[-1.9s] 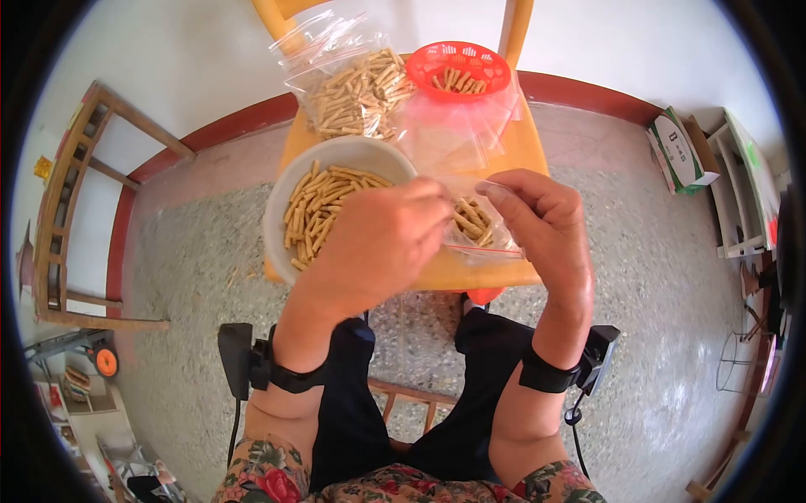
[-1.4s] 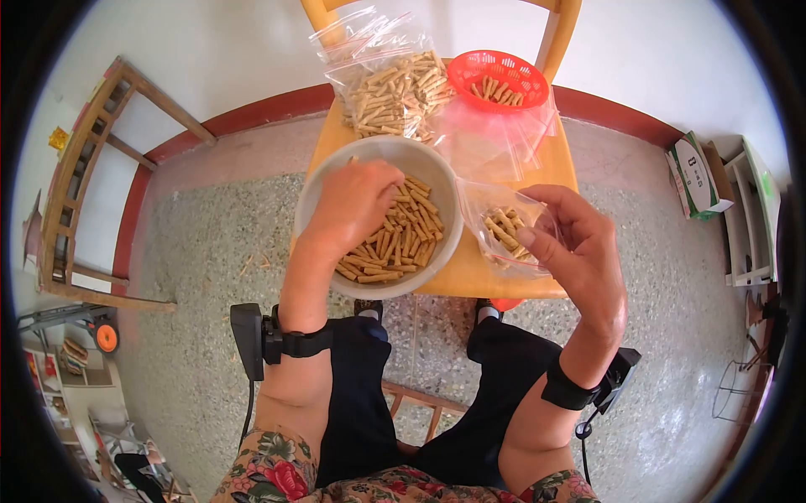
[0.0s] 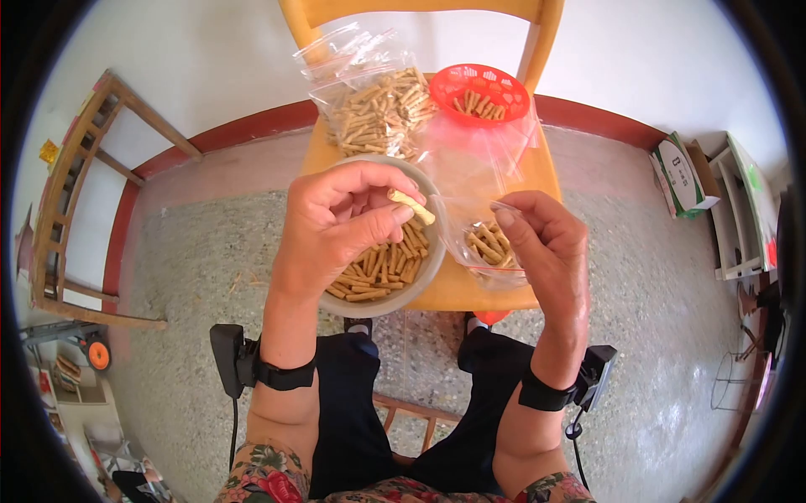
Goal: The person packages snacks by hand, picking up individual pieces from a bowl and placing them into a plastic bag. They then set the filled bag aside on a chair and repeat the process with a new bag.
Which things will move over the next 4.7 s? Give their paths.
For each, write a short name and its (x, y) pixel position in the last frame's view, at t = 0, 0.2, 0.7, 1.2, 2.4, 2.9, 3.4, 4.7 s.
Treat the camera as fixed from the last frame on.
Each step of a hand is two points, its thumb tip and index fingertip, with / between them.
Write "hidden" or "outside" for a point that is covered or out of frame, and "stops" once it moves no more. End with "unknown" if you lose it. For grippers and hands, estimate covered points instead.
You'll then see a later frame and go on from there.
partly filled clear zip bag: (486, 239) (498, 246) (502, 243) (506, 247) (497, 251) (489, 246) (474, 243) (470, 243)
yellow snack stick: (412, 206) (474, 224) hidden hidden hidden hidden hidden hidden
left hand: (408, 211)/(413, 193) (465, 235)/(470, 214) (370, 178)/(368, 174) (397, 208)/(396, 199) (473, 277)/(473, 267) (389, 189)/(389, 175) (383, 221)/(391, 212) (410, 223)/(415, 190)
right hand: (501, 213)/(499, 212) (503, 211)/(501, 212) (537, 198)/(531, 201) (545, 202)/(535, 209) (534, 205)/(526, 207) (529, 207)/(522, 204) (502, 214)/(496, 216) (483, 217)/(478, 216)

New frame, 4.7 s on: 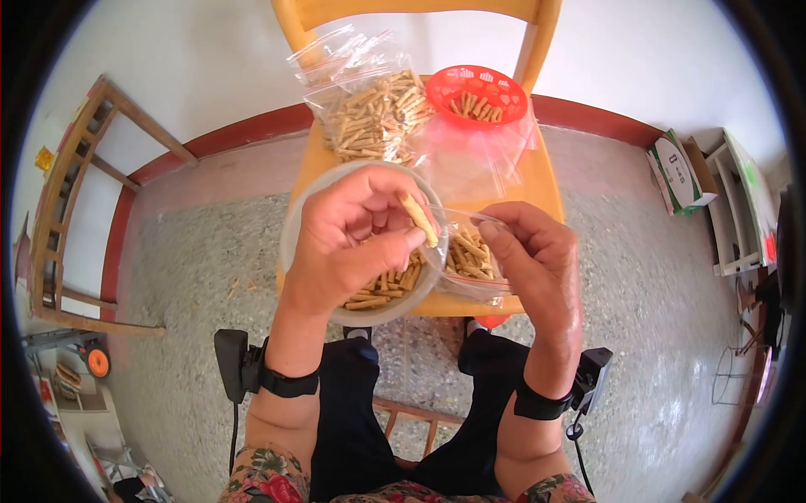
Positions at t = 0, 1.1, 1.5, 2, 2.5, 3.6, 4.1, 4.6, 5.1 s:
partly filled clear zip bag: (471, 251) (475, 248) (473, 249) (472, 250) (471, 248) (471, 252) (477, 249) (462, 276) (462, 276)
left hand: (411, 233)/(416, 200) (355, 243)/(366, 231) (365, 239)/(371, 230) (388, 225)/(384, 217) (382, 215)/(382, 187) (442, 226)/(433, 215) (444, 232)/(440, 221) (263, 234)/(254, 225) (287, 240)/(280, 237)
right hand: (484, 225)/(479, 224) (518, 203)/(509, 204) (513, 206)/(504, 206) (507, 209)/(500, 206) (498, 211)/(491, 211) unknown

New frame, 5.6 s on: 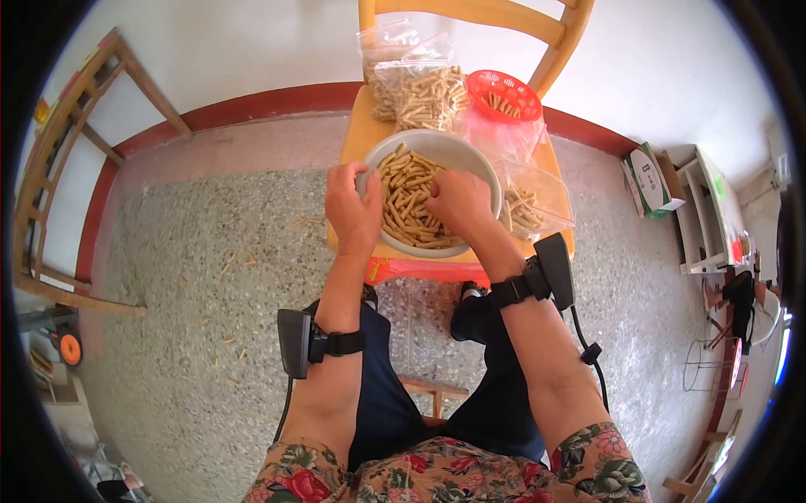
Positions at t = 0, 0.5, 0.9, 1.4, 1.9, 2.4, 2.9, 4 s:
partly filled clear zip bag: (529, 205) (529, 205) (529, 205) (529, 205) (535, 196) (545, 200) (557, 213) (555, 169)
gray bowl of snack sticks: (428, 194) (428, 194) (428, 194) (428, 194) (428, 194) (428, 194) (428, 194) (444, 240)
yellow snack stick: hidden hidden (480, 191) (554, 180) (538, 180) hidden hidden hidden
left hand: (374, 176)/(364, 171) (371, 172)/(363, 168) (373, 176)/(366, 172) (482, 173)/(494, 143) (519, 164)/(516, 165) (519, 169)/(517, 169) (539, 191)/(538, 189) (529, 150)/(529, 147)
right hand: (435, 202)/(439, 199) (445, 194)/(446, 183) (486, 189)/(465, 181) (555, 188)/(548, 184) (551, 189)/(553, 193) (573, 208)/(572, 201) (487, 254)/(490, 245) (506, 257)/(495, 252)

